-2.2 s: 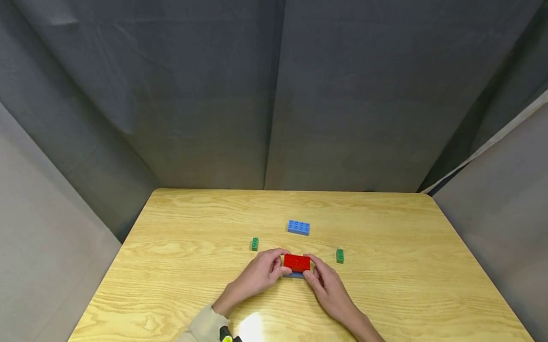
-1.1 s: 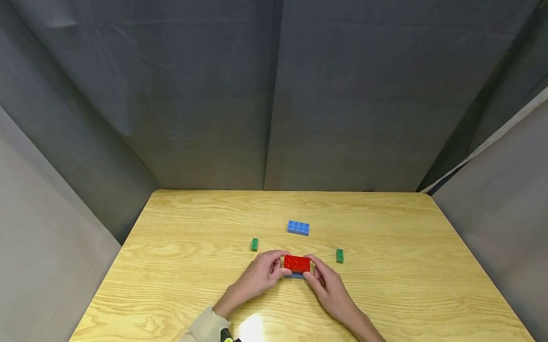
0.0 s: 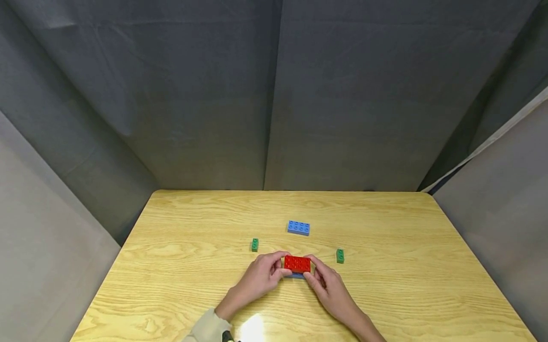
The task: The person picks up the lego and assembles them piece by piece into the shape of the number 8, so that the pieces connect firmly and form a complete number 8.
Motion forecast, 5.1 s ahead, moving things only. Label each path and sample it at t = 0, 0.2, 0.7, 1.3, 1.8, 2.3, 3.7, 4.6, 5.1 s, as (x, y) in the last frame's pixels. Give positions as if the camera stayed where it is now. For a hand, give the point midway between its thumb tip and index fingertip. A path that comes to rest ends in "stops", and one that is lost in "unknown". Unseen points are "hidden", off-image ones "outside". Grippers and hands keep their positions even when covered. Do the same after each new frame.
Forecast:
left hand: (300, 261) (300, 261) (300, 262) (300, 262) (300, 263) (301, 263) (300, 262) (293, 261) (284, 255)

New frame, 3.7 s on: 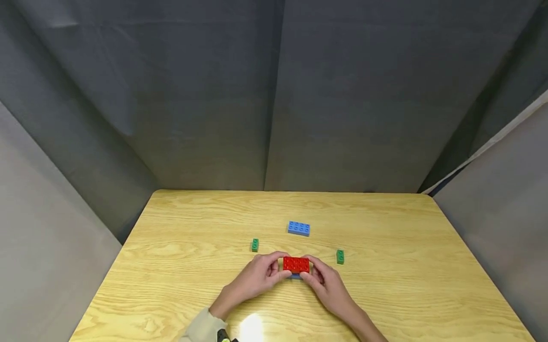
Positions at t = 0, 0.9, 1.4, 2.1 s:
left hand: (300, 263) (293, 261) (284, 255) (267, 241)

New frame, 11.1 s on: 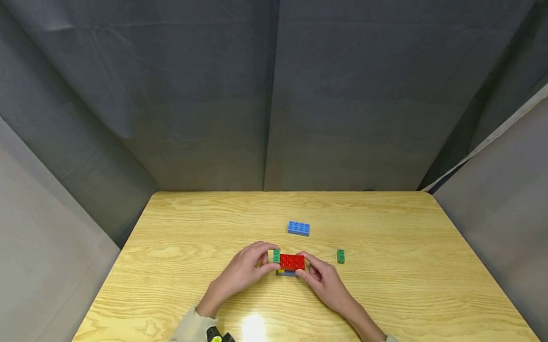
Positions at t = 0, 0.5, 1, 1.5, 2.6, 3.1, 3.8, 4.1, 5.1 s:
right hand: (302, 260) (302, 262) (301, 263) (301, 263) (301, 263) (301, 263) (302, 261) (304, 260) (326, 253)

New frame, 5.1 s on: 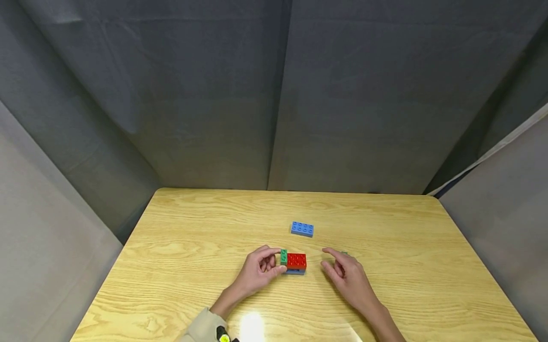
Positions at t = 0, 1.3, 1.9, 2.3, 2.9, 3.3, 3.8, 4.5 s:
right hand: (329, 255) (343, 250) (345, 250) (346, 252) (347, 253) (348, 255) (349, 255) (346, 259)

